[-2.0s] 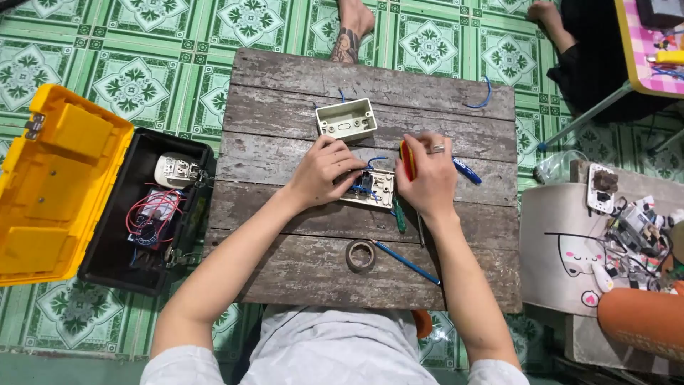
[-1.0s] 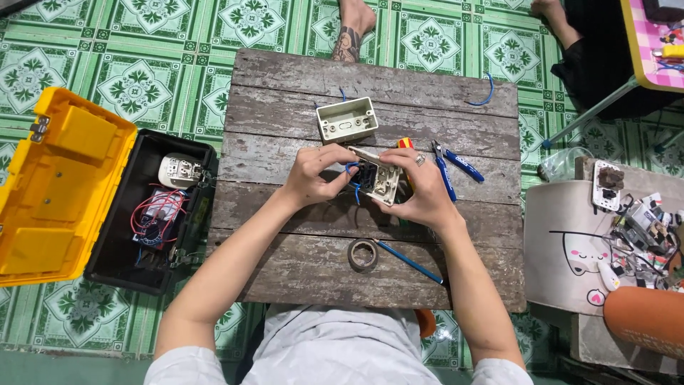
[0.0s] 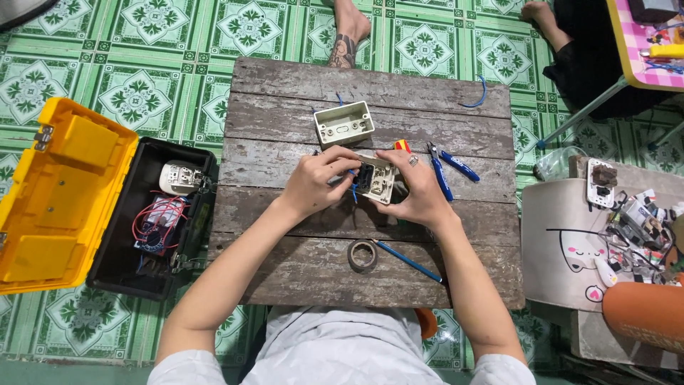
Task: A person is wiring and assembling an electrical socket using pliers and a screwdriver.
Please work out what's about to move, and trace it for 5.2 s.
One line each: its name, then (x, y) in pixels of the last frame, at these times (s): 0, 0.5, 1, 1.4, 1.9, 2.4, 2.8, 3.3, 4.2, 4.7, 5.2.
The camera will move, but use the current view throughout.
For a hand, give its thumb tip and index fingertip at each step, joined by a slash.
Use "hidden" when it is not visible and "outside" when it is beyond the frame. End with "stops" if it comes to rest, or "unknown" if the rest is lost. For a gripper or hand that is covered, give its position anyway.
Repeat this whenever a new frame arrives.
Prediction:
white socket plate with blue wires: (367, 179) (369, 176) (365, 176) (365, 177) (334, 142) (305, 144) (222, 111) (200, 143) (163, 116) (184, 142) (202, 164)
weathered wooden table: (367, 186) (367, 186) (367, 186) (367, 186) (367, 186) (367, 186) (367, 186) (373, 187) (395, 180) (401, 205) (382, 210)
left hand: (350, 171)/(357, 170) (351, 166)/(356, 163) (359, 175)/(348, 133) (360, 182)/(356, 167) (312, 132)/(312, 130) (278, 132)/(283, 131) (202, 98)/(205, 94) (175, 138)/(181, 133) (134, 108)/(144, 103) (153, 134)/(168, 130) (174, 158)/(186, 152)
right hand: (371, 198)/(375, 152) (372, 197)/(376, 149) (366, 202)/(377, 164) (362, 199)/(378, 159) (366, 192)/(368, 188) (354, 181)/(358, 183) (508, 172)/(492, 151) (541, 198)/(544, 196) (596, 180)/(616, 175) (587, 199)/(598, 195) (552, 205)/(560, 199)

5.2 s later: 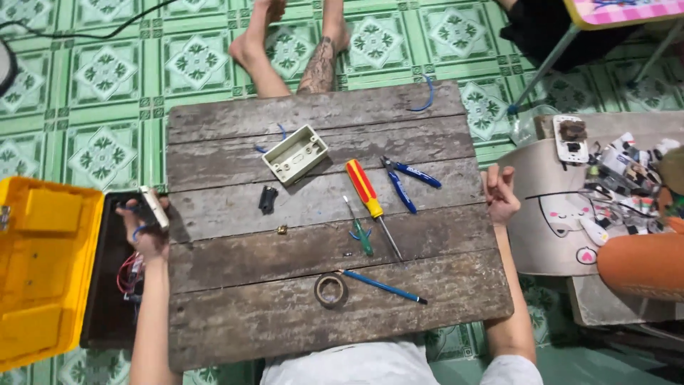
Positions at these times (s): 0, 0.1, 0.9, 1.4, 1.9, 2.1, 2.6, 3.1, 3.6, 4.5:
white socket plate with blue wires: (152, 210) (155, 210) (300, 203) (313, 202) (322, 202) (323, 203) (314, 210) (313, 213) (312, 216) (305, 211)
blue-handled cutting pliers: (405, 180) (405, 180) (405, 180) (405, 180) (405, 180) (405, 180) (405, 180) (405, 180) (405, 180) (378, 174)
weathered wooden table: (331, 219) (330, 218) (305, 217) stops
left hand: (120, 210)/(132, 202) (120, 212)/(133, 203) (296, 205)/(293, 192) (325, 225)/(315, 206) (325, 221)/(320, 206) (325, 222)/(320, 208) (312, 209)/(312, 198) (309, 211)/(311, 198) (305, 216)/(306, 203) (307, 214)/(280, 194)
right hand: (499, 180)/(504, 173) (495, 182)/(501, 170) (354, 195)/(357, 190) (334, 205)/(325, 198) (334, 205)/(326, 205) (337, 206)/(328, 206) (326, 219)/(318, 196) (329, 221)/(326, 205) (322, 225)/(332, 184) (373, 176)/(371, 167)

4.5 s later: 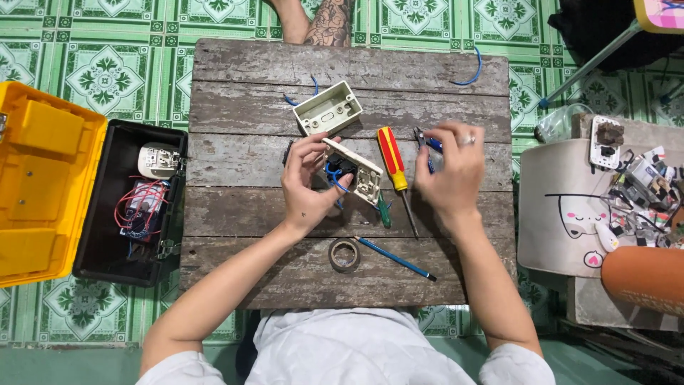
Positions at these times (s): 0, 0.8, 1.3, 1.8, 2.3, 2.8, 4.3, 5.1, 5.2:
white socket plate with blue wires: (352, 171) (342, 165) (340, 160) (347, 171) (350, 175) (352, 175) (361, 171) (333, 161) (336, 166)
blue-handled cutting pliers: (430, 144) (402, 187) (387, 191) (387, 192) (389, 200) (387, 199) (389, 193) (406, 184) (418, 184)
left hand: (354, 175)/(327, 149) (354, 176)/(320, 135) (337, 168)/(330, 161) (347, 174)/(333, 165) (352, 181)/(338, 172) (351, 184)/(343, 174) (355, 182)/(352, 172) (335, 171)/(313, 131) (335, 177)/(324, 144)
right hand: (424, 145)/(425, 135) (396, 190)/(394, 163) (380, 192)/(383, 173) (379, 195)/(382, 176) (375, 199)/(384, 185) (374, 198)/(383, 188) (377, 196)/(384, 185) (390, 182)/(401, 173) (400, 180)/(413, 169)

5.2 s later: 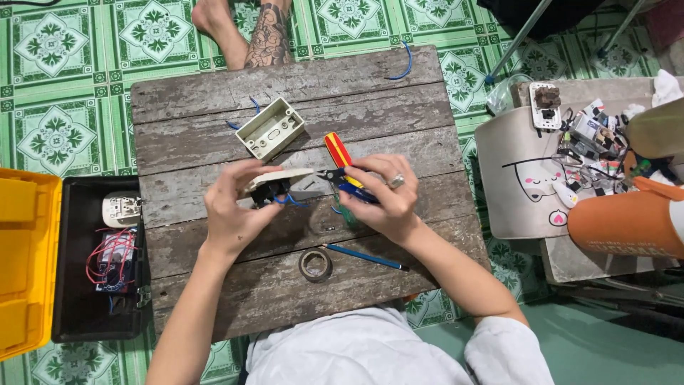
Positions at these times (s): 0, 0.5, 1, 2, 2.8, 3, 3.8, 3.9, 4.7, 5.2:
white socket plate with blue wires: (278, 181) (287, 184) (279, 180) (280, 183) (279, 184) (269, 171) (246, 180) (247, 179) (274, 186) (271, 166)
blue-handled cutting pliers: (348, 184) (346, 188) (339, 197) (324, 203) (325, 203) (325, 198) (323, 208) (322, 207) (372, 140) (348, 183)
left hand: (282, 192)/(259, 162) (283, 188)/(279, 180) (284, 195)/(241, 149) (285, 194)/(246, 171) (285, 195)/(247, 173) (273, 180)/(251, 158) (248, 182)/(224, 153) (241, 183)/(227, 155) (285, 207)/(286, 206) (261, 193)/(264, 176)
right hand: (338, 182)/(345, 170) (333, 194)/(343, 175) (327, 204)/(327, 188) (313, 207)/(312, 199) (312, 207)/(312, 199) (317, 202)/(317, 195) (314, 215)/(318, 195) (318, 219)/(318, 197) (365, 151)/(365, 134) (347, 201)/(343, 181)

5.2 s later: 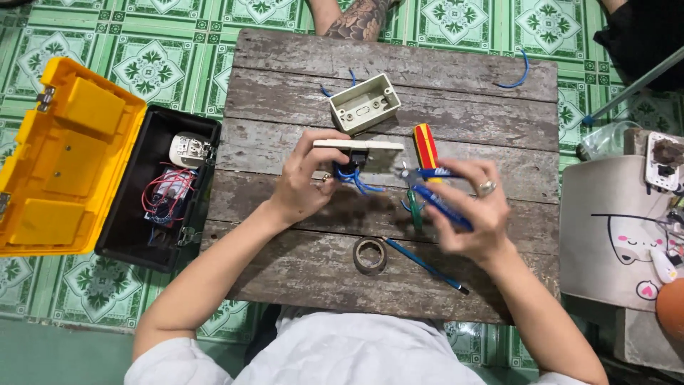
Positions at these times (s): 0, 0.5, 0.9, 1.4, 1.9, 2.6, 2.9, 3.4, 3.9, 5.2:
white socket plate with blue wires: (358, 152) (359, 172) (355, 168) (352, 167) (357, 174) (359, 173) (360, 172) (360, 173) (359, 174) (351, 171)
blue-handled cutting pliers: (433, 189) (414, 207) (413, 205) (407, 204) (403, 206) (403, 206) (400, 204) (400, 205) (398, 204) (405, 203)
left hand: (341, 175)/(347, 160) (356, 183)/(359, 173) (348, 177)/(355, 176) (348, 170)/(348, 170) (354, 178)/(354, 179) (355, 178)/(357, 181) (356, 177)/(360, 182) (355, 178)/(359, 182) (354, 179)/(360, 183) (353, 185)/(346, 157)
right hand: (426, 207)/(428, 186) (403, 226)/(409, 209) (411, 225)/(414, 209) (407, 222)/(408, 211) (401, 223)/(407, 211) (401, 219)/(405, 210) (398, 217)/(403, 210) (402, 218)/(405, 210) (403, 214)/(403, 208) (402, 212)/(407, 206)

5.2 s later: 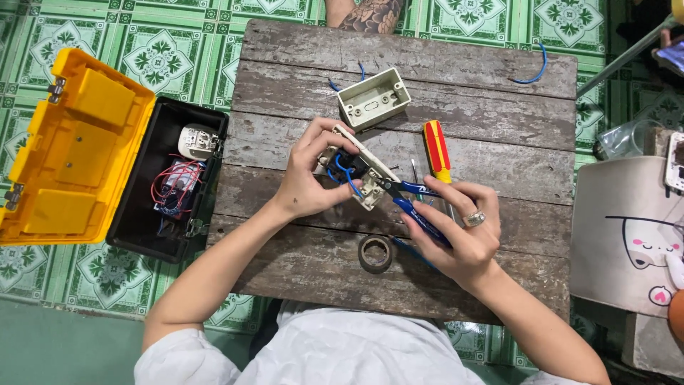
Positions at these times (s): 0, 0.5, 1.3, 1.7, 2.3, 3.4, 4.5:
white socket plate with blue wires: (358, 166) (359, 157) (363, 164) (366, 159) (382, 194) (394, 193) (389, 193)
red and yellow screwdriver: (440, 165) (440, 165) (440, 165) (440, 165) (440, 165) (455, 181) (424, 194)
blue-handled cutting pliers: (413, 201) (419, 198) (415, 199) (419, 200) (477, 148) stops
left hand: (359, 180)/(353, 152) (360, 168)/(356, 160) (361, 164)/(360, 145) (363, 169)/(359, 151) (375, 211)/(377, 182) (385, 208)/(383, 186) (387, 208)/(391, 200)
right hand: (410, 210)/(414, 204) (416, 208)/(423, 202) (409, 212)/(415, 202) (414, 213)/(422, 203) (464, 152)/(470, 150) (431, 202)/(462, 168) (401, 207)/(407, 172)

